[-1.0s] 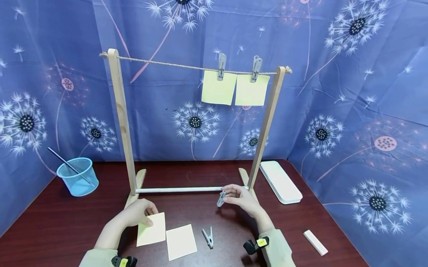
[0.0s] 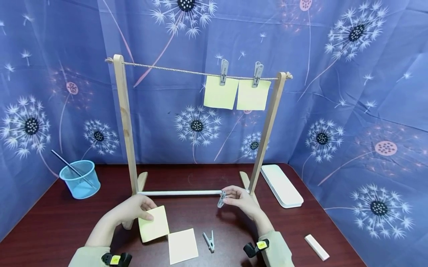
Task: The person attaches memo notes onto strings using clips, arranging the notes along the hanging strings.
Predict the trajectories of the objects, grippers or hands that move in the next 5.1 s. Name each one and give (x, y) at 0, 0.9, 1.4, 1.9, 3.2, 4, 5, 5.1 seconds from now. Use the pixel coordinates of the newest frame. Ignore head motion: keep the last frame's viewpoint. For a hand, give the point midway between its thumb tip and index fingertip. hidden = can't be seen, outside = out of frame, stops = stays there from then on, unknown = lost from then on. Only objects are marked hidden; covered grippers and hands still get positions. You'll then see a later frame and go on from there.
yellow memo note: (154, 224) (163, 187) (166, 169) (170, 140) (182, 93) (187, 91) stops
gray plastic clip: (221, 200) (215, 184) (210, 162) (204, 129) (195, 57) (192, 63) (190, 71) (190, 72)
left hand: (157, 216) (161, 183) (163, 164) (166, 137) (178, 90) (183, 87) stops
right hand: (225, 196) (216, 180) (211, 160) (205, 129) (195, 48) (192, 50) (189, 60) (189, 61)

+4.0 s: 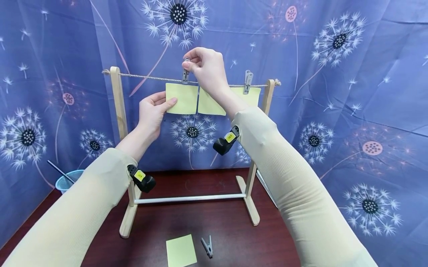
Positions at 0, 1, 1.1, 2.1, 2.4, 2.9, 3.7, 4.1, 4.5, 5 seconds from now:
left hand: (177, 95) (178, 95) (178, 95) (177, 103) (177, 114) (186, 153) (189, 211) (191, 228) (188, 239) (190, 241)
right hand: (185, 60) (182, 70) (182, 70) (184, 62) (189, 72) (203, 117) (205, 184) (204, 202) (206, 218) (211, 229)

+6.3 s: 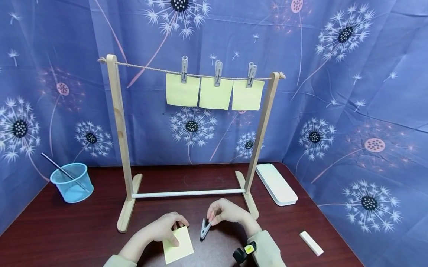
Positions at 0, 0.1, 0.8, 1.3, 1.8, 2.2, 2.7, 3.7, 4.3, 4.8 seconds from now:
gray plastic clip: (205, 229) (205, 226) (206, 225) (205, 225) (206, 225) (205, 225) (206, 225) (205, 210) (208, 201) (208, 201)
left hand: (185, 237) (184, 236) (185, 234) (184, 236) (183, 237) (181, 239) (180, 239) (177, 236) (175, 235) (173, 234)
right hand: (212, 223) (213, 220) (213, 220) (213, 217) (212, 217) (211, 218) (207, 220) (210, 208) (212, 197) (212, 198)

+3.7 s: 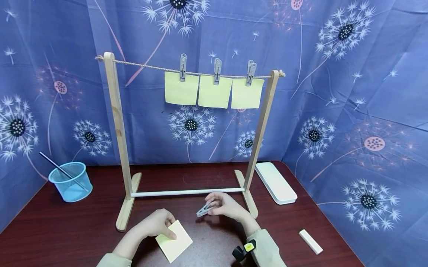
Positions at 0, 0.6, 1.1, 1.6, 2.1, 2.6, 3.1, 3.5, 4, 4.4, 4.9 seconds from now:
yellow memo note: (174, 241) (171, 242) (170, 241) (171, 236) (165, 209) (156, 182) (152, 157) (149, 133) (144, 102) (140, 88) (147, 87)
gray plastic clip: (205, 209) (207, 200) (207, 200) (206, 202) (203, 202) (199, 187) (186, 155) (176, 125) (163, 83) (152, 50) (140, 43)
left hand: (177, 235) (174, 234) (173, 233) (173, 227) (164, 201) (151, 176) (147, 150) (144, 124) (137, 91) (131, 77) (137, 77)
right hand: (209, 207) (212, 196) (212, 197) (210, 199) (207, 197) (200, 184) (187, 155) (176, 123) (163, 81) (150, 43) (136, 34)

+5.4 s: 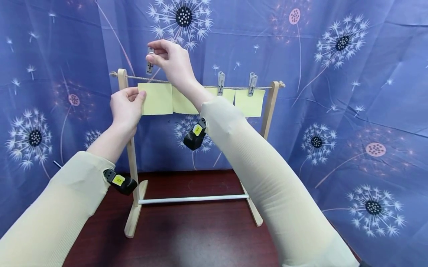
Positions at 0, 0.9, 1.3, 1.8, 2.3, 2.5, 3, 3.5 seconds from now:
gray plastic clip: (150, 61) (153, 72) (155, 77) (154, 81) (153, 81) (153, 80) stops
left hand: (147, 89) (146, 92) (145, 91) (145, 91) (146, 91) (145, 91) (146, 91) (152, 105)
right hand: (149, 51) (151, 60) (151, 65) (149, 70) (150, 69) (149, 68) (150, 58) (165, 81)

